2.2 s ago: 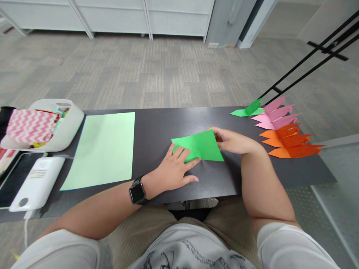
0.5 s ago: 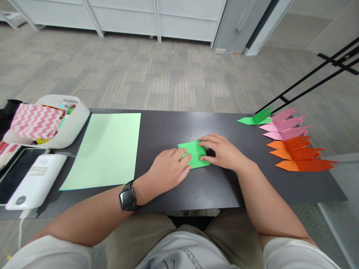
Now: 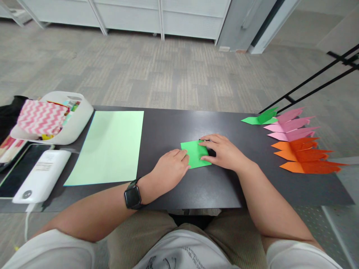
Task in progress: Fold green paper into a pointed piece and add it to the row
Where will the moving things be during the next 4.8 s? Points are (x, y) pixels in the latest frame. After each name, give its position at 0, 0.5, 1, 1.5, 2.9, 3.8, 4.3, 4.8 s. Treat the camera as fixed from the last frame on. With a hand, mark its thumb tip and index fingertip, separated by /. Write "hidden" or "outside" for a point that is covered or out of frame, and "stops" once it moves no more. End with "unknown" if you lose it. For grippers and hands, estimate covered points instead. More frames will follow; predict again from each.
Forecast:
left hand: (188, 167)/(187, 161) (188, 167)/(186, 159) (188, 167)/(186, 158) (188, 167)/(186, 157) (186, 162)/(186, 152) (186, 161)/(186, 148) stops

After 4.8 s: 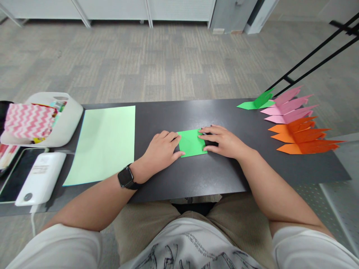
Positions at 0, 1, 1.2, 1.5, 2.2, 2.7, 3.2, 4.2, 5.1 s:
left hand: (182, 152)/(181, 139) (182, 152)/(182, 139) (182, 152)/(181, 139) (182, 152)/(181, 139) (181, 155)/(178, 140) (181, 155)/(181, 144) (181, 156)/(181, 146) (181, 154)/(182, 142) (188, 150)/(195, 146)

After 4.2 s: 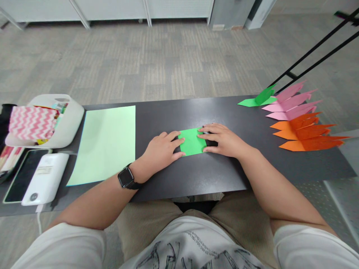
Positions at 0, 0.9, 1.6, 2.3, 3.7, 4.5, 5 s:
left hand: (182, 153)/(183, 141) (189, 149)/(196, 145) (190, 151)/(201, 149) (205, 167)/(207, 151) (207, 177)/(208, 156) (206, 172)/(214, 161) (178, 124)/(180, 121)
right hand: (204, 150)/(196, 138) (205, 143)/(201, 139) (207, 152)/(201, 142) (204, 138)/(206, 133) (200, 128)/(205, 120) (205, 135)/(203, 130) (203, 138)/(201, 132)

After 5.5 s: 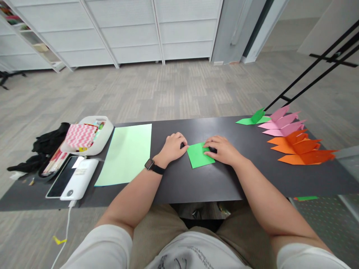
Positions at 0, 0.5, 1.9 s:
bright green folded paper: (200, 155) (201, 155) (202, 138)
left hand: (187, 146)/(186, 147) (188, 146)/(187, 147) (190, 145)/(187, 132)
right hand: (206, 153)/(203, 149) (206, 152)/(203, 149) (218, 135)/(222, 129)

